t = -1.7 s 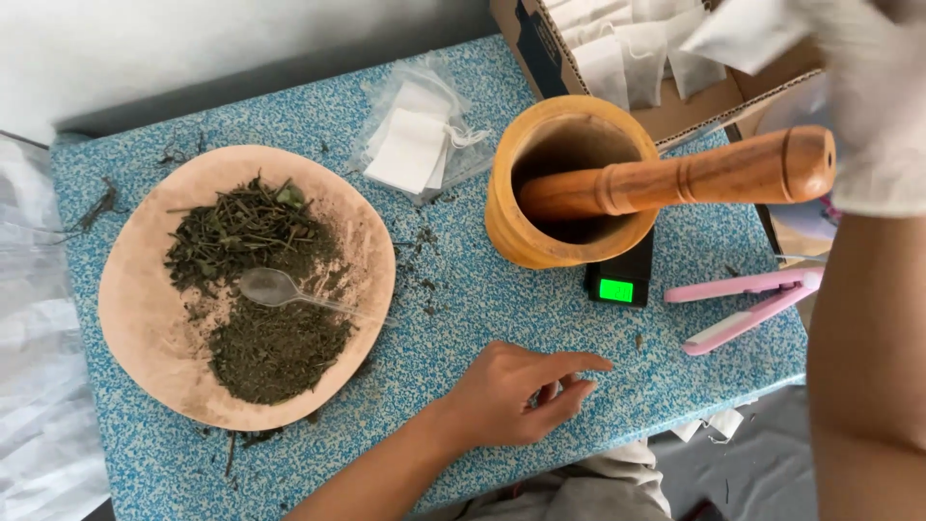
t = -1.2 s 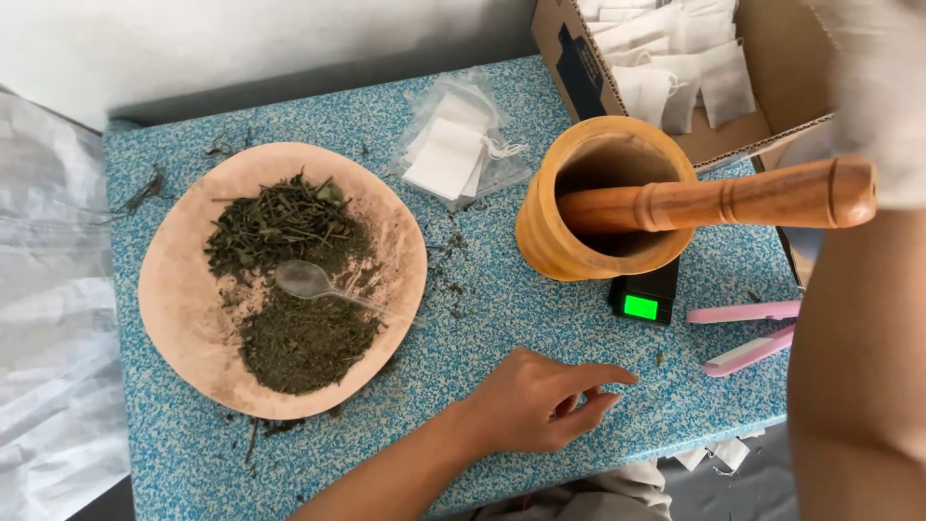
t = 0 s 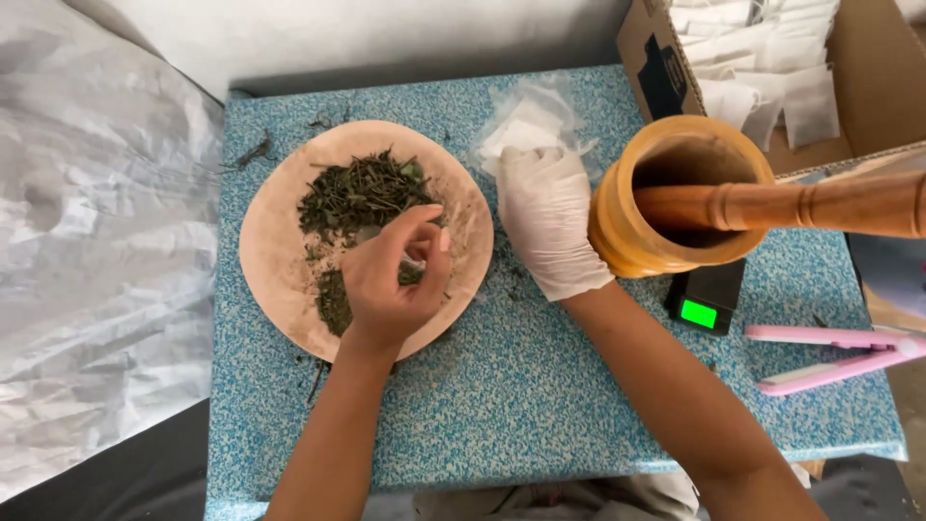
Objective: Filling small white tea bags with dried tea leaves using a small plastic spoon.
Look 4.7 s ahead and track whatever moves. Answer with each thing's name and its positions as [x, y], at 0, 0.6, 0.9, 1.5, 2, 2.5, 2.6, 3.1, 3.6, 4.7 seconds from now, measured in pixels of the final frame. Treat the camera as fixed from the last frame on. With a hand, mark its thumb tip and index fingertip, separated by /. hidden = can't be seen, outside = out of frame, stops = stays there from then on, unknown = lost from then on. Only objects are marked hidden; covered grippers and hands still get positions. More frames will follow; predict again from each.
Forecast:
white drawstring tea bag: [521, 140] [464, 163] [448, 209] [464, 258] [475, 265] [484, 272] [492, 270] [492, 286] [488, 289] [388, 247]
left hand: [436, 230]/[442, 208] [475, 226]/[491, 209] [424, 208]/[440, 190] [507, 240]/[487, 241] [495, 254]/[487, 255] [512, 271]/[525, 236] [508, 279]/[527, 241] [497, 292]/[516, 267] [504, 291]/[514, 268] [433, 235]/[416, 250]
right hand: [515, 160]/[525, 174] [512, 156]/[492, 163] [492, 220]/[482, 224] [504, 250]/[505, 218] [494, 259]/[489, 247] [501, 265]/[496, 255] [502, 268]/[500, 263] [509, 279]/[499, 267] [512, 276]/[499, 274] [493, 239]/[487, 226]

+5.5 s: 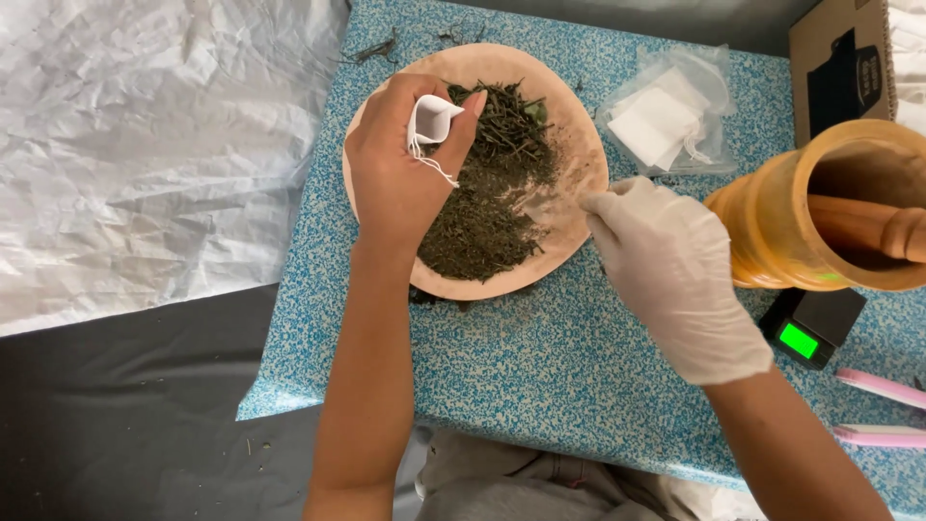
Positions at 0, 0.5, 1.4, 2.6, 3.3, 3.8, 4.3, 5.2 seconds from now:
white drawstring tea bag: [433, 122] [436, 121] [468, 129] [499, 139] [539, 180] [538, 176] [542, 173] [549, 190]
clear plastic spoon: [564, 203] [522, 236] [561, 200] [592, 176] [592, 183] [586, 162] [586, 168] [585, 176]
left hand: [479, 104]/[451, 106] [482, 107]/[456, 107] [509, 119]/[487, 117] [535, 135]/[518, 126] [518, 174]/[560, 157] [536, 177]/[574, 140] [529, 169]/[565, 144] [583, 189]/[571, 169]
right hand: [585, 208]/[595, 215] [543, 232]/[574, 252] [590, 208]/[582, 193] [623, 187]/[617, 173] [619, 188]/[615, 178] [622, 148]/[664, 166] [654, 135]/[679, 172] [659, 152]/[651, 165]

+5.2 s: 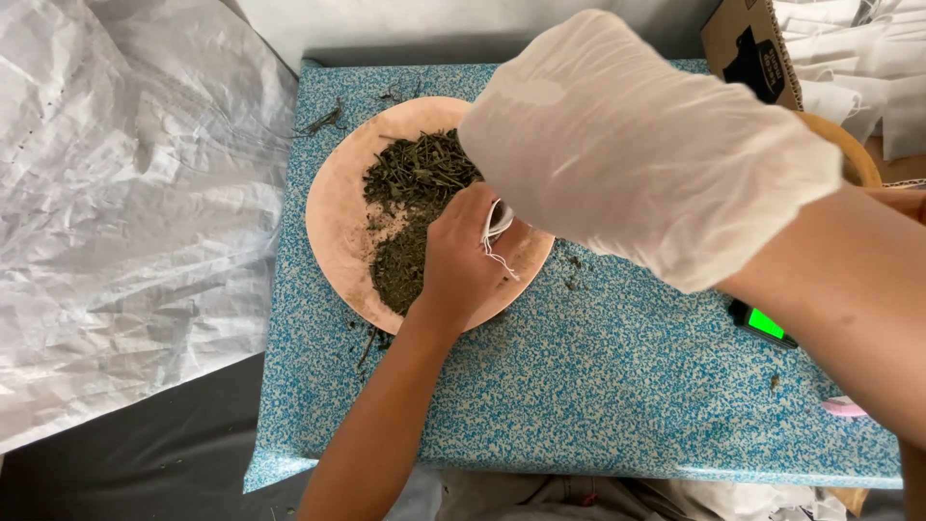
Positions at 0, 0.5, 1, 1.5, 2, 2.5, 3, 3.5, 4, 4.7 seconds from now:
white drawstring tea bag: [496, 221] [408, 177] [410, 198] [419, 222] [463, 200] [477, 213] [482, 208] [397, 183] [685, 332] [812, 287]
clear plastic spoon: [505, 213] [511, 218] [474, 243] [495, 221] [538, 206] [517, 209] [490, 206] [467, 204] [451, 218] [451, 218]
left hand: [527, 215]/[513, 199] [440, 158]/[431, 159] [448, 157]/[432, 167] [449, 176]/[433, 185] [483, 182]/[477, 180] [496, 187]/[493, 185] [508, 202]/[499, 188] [392, 134]/[409, 118] [693, 309]/[704, 284] [739, 313]/[717, 275]
right hand: [580, 174]/[574, 187] [576, 181]/[551, 197] [493, 226]/[494, 222] [515, 213]/[510, 208] [572, 201]/[575, 205] [543, 201]/[558, 204] [558, 183]/[555, 175] [508, 242]/[498, 202] [670, 350]/[666, 343] [842, 266]/[853, 241]

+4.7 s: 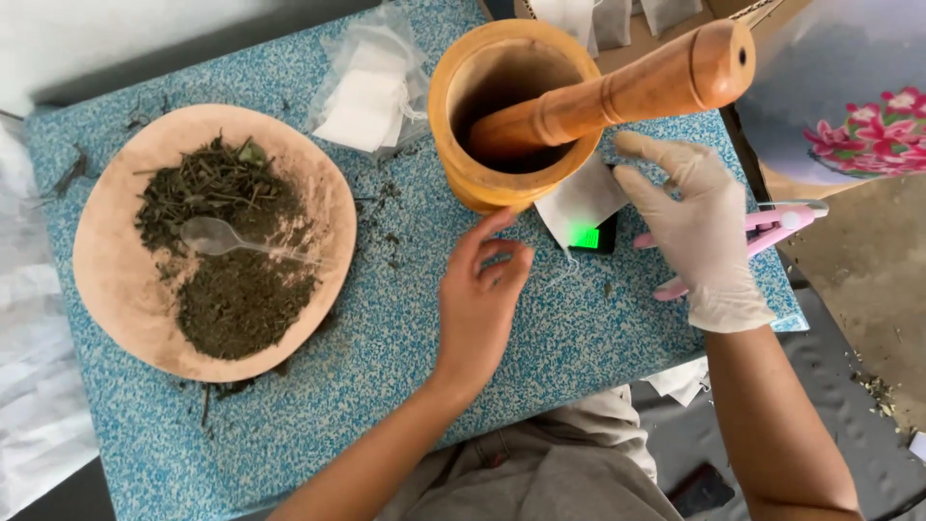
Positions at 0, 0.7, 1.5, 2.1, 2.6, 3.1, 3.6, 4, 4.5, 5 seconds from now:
white drawstring tea bag: [580, 201] [584, 200] [587, 205] [606, 213] outside outside stops
white drawstring tea bag: [359, 111] [359, 111] [359, 111] [359, 111] [359, 111] [359, 111] [359, 111] [356, 119] [305, 183] [308, 203]
left hand: [529, 248]/[511, 213] [507, 294]/[505, 266] [520, 305]/[525, 281] [518, 308]/[535, 286] [520, 309]/[529, 286] [493, 293]/[500, 265] [189, 223]/[151, 197] [267, 231]/[257, 212] [247, 200]/[324, 189] [310, 200]/[302, 193]
right hand: [620, 166]/[626, 136] [677, 124]/[681, 113] [604, 213]/[604, 188] [633, 233]/[622, 228] outside [787, 96]/[779, 67] [339, 165]/[330, 129] [353, 147]/[369, 162] [339, 177]/[297, 166] [354, 231]/[309, 213]

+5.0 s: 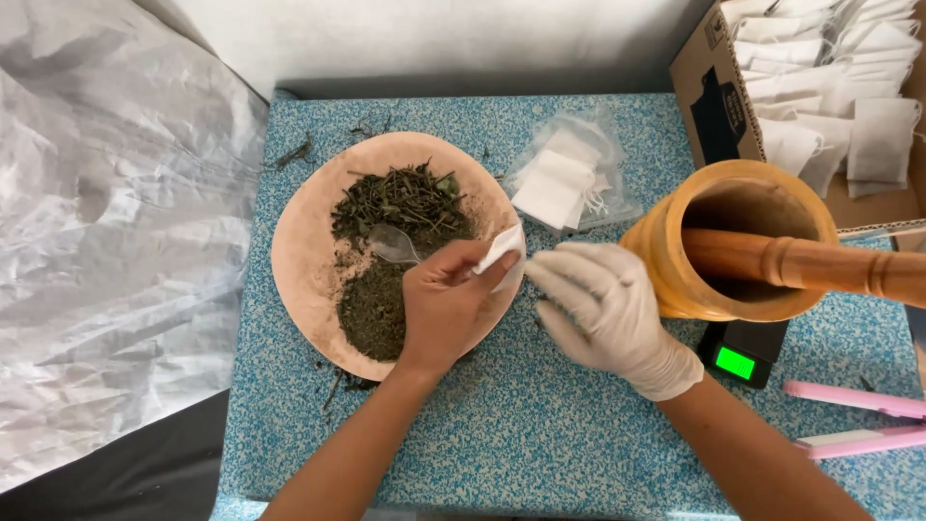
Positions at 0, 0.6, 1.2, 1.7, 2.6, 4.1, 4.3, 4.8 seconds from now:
white drawstring tea bag: [502, 253] [531, 295] [519, 305] [510, 304] [369, 222] [333, 227] [349, 224] [423, 241]
clear plastic spoon: [405, 252] [405, 252] [405, 252] [405, 252] [434, 268] [458, 306] [463, 300] [488, 241]
left hand: [517, 256]/[510, 246] [535, 288]/[538, 281] [531, 299]/[545, 276] [523, 290]/[537, 270] [410, 208]/[383, 197] [360, 211]/[334, 207] [378, 212]/[357, 208] [442, 256]/[427, 226]
right hand: [543, 293]/[526, 270] [545, 285]/[532, 278] [545, 309]/[526, 318] [521, 327]/[518, 310] [456, 272]/[462, 253] [474, 299]/[464, 287] [491, 294]/[472, 285] [533, 252]/[518, 229]

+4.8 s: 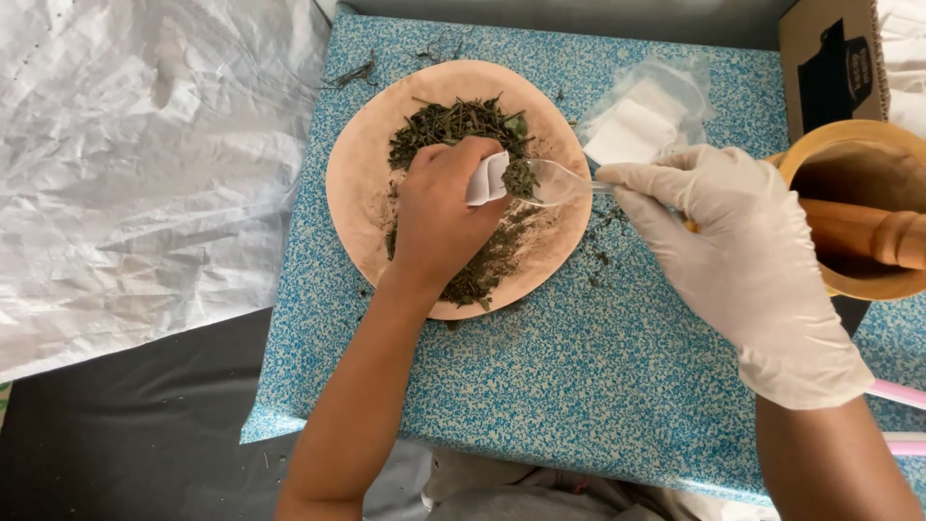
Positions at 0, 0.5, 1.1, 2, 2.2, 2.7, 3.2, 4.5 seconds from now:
white drawstring tea bag: [488, 178] [508, 194] [506, 188] [474, 175] [460, 177] [440, 155] [423, 148] [487, 210]
clear plastic spoon: [561, 184] [555, 195] [539, 183] [603, 107] [578, 193] [510, 225] [517, 224] hidden
left hand: [507, 195]/[498, 160] [505, 182]/[515, 175] [537, 187]/[522, 167] [505, 151]/[507, 145] [475, 140]/[484, 144] [438, 120]/[473, 111] [465, 135]/[440, 124] [508, 195]/[498, 189]
right hand: [619, 196]/[604, 170] [596, 194]/[594, 186] [656, 150]/[644, 195] [715, 98]/[768, 141] [670, 200]/[671, 213] [553, 208]/[551, 217] [558, 210]/[540, 202] [632, 137]/[623, 181]

